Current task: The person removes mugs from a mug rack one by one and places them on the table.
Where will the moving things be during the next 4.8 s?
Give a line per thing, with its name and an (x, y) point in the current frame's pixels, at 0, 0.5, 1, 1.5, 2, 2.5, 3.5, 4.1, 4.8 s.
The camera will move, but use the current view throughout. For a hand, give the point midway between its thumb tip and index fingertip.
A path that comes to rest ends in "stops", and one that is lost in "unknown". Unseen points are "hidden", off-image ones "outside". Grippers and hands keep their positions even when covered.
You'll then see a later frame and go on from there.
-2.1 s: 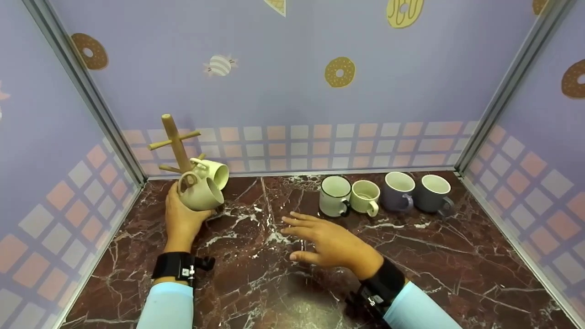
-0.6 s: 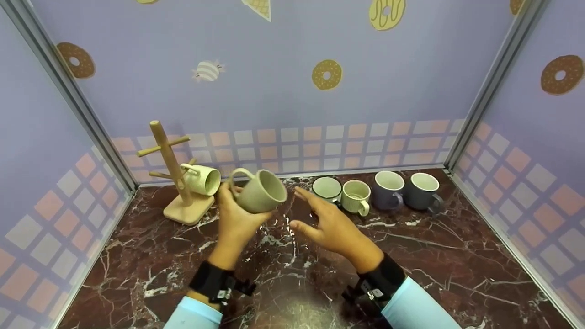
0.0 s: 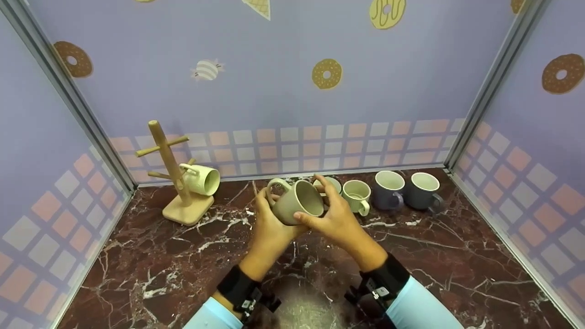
tall taupe mug: (298, 203) (306, 205) (300, 212) (296, 211) (289, 201) (283, 196) (292, 197) stops
left hand: (288, 202) (263, 183) (290, 207) (285, 204) (277, 200) (273, 198) (277, 201) (280, 205) (285, 210)
right hand: (302, 189) (309, 187) (303, 195) (303, 193) (305, 191) (299, 209) (294, 215) stops

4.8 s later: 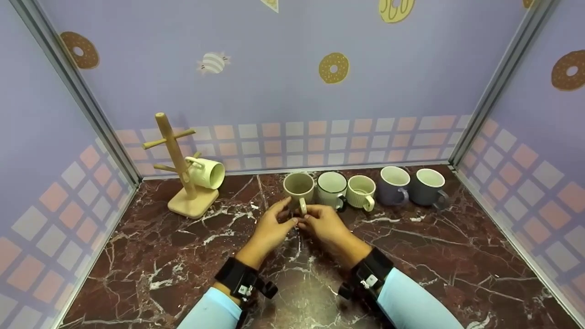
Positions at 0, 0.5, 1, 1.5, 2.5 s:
left hand: (290, 204) (292, 205) (291, 204) (270, 185) (168, 108)
right hand: (297, 211) (297, 209) (300, 207) (306, 202) (284, 229)

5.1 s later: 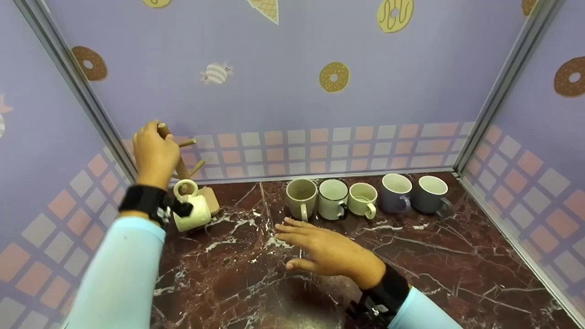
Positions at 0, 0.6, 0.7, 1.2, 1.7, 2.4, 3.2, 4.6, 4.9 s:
cream mug with ring handle: (193, 211) (193, 211) (193, 211) (190, 210) (191, 210) (200, 208) (270, 209) (300, 196) (300, 196)
left hand: (163, 127) (163, 176) (163, 182) (185, 201) (187, 206) (198, 206) (266, 208) (280, 203) (281, 205)
right hand: (277, 247) (278, 246) (278, 245) (279, 244) (278, 244) (278, 243) (294, 204) (302, 197) (303, 198)

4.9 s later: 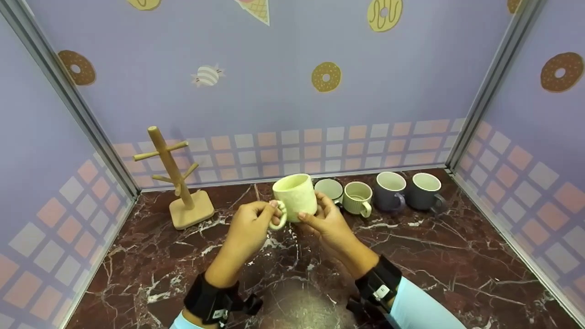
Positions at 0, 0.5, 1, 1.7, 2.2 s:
cream mug with ring handle: (295, 197) (283, 192) (256, 184) (261, 200) (267, 201)
left hand: (276, 206) (258, 197) (241, 192) (251, 205) (262, 212)
right hand: (298, 199) (300, 197) (304, 196) (308, 193) (309, 192)

